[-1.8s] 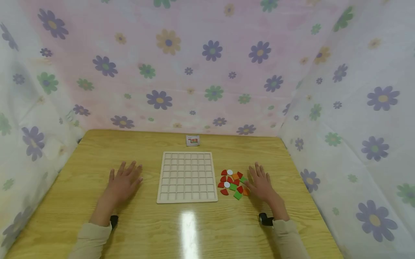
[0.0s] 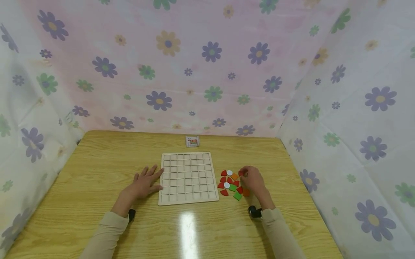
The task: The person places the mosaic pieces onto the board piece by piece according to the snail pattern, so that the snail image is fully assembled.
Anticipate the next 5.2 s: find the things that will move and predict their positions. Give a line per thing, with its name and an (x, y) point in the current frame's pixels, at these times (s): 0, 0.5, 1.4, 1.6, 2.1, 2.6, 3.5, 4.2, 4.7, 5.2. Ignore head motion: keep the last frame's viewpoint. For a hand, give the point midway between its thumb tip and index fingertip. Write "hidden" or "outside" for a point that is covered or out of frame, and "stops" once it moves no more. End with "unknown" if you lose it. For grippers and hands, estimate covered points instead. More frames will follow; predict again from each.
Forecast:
red quarter-circle mosaic piece: (241, 173) (243, 174) (245, 175) (245, 173) (244, 171) (242, 168) (231, 169) (222, 168) (216, 169) (205, 166)
right hand: (245, 176) (245, 174) (249, 174) (251, 172) (249, 171) (248, 168) (235, 171) (228, 170) (220, 169) (209, 166)

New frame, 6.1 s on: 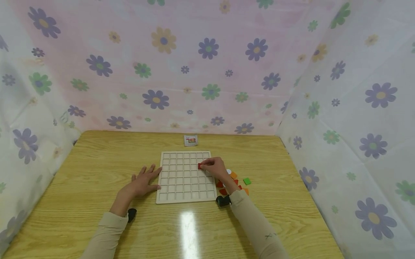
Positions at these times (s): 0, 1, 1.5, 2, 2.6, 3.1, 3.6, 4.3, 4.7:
right hand: (204, 166) (204, 166) (204, 166) (204, 167) (203, 167) (204, 167) (205, 164) (223, 165) (235, 174)

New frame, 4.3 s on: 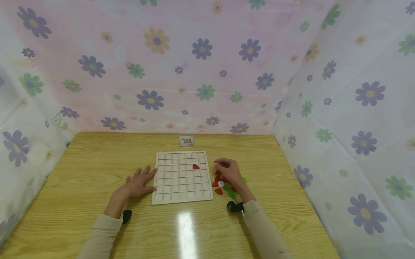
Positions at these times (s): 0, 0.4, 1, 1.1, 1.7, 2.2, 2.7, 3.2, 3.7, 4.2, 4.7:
orange square mosaic piece: (229, 175) (229, 175) (229, 175) (229, 175) (229, 175) (229, 175) (228, 175) (228, 174) (225, 170) (217, 168) (211, 168)
right hand: (218, 164) (231, 173) (234, 176) (233, 176) (232, 176) (232, 177) (232, 177) (232, 174) (229, 168) (222, 168) (216, 169)

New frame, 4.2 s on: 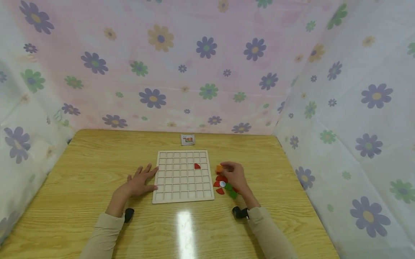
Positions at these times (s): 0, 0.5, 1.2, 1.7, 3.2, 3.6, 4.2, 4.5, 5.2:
orange square mosaic piece: (219, 168) (213, 168) (202, 167) (196, 166) (190, 166) stops
right hand: (224, 168) (218, 169) (207, 167) (201, 165) (196, 166) stops

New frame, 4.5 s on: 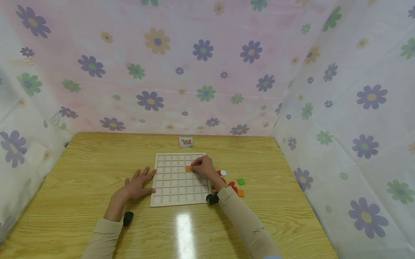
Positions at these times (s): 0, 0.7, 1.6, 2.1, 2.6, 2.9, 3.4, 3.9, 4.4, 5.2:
right hand: (194, 168) (194, 167) (212, 162) (224, 176) (226, 183) stops

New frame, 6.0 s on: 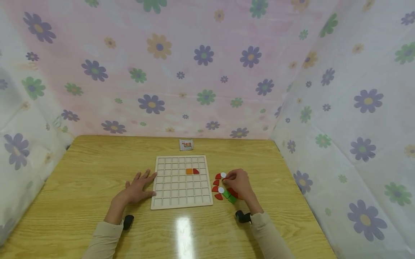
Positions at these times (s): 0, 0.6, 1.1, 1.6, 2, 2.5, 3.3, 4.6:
red square mosaic piece: (225, 180) (215, 178) (206, 178) (200, 178) (198, 178) stops
right hand: (228, 182) (220, 179) (212, 178) (206, 178) (204, 177) stops

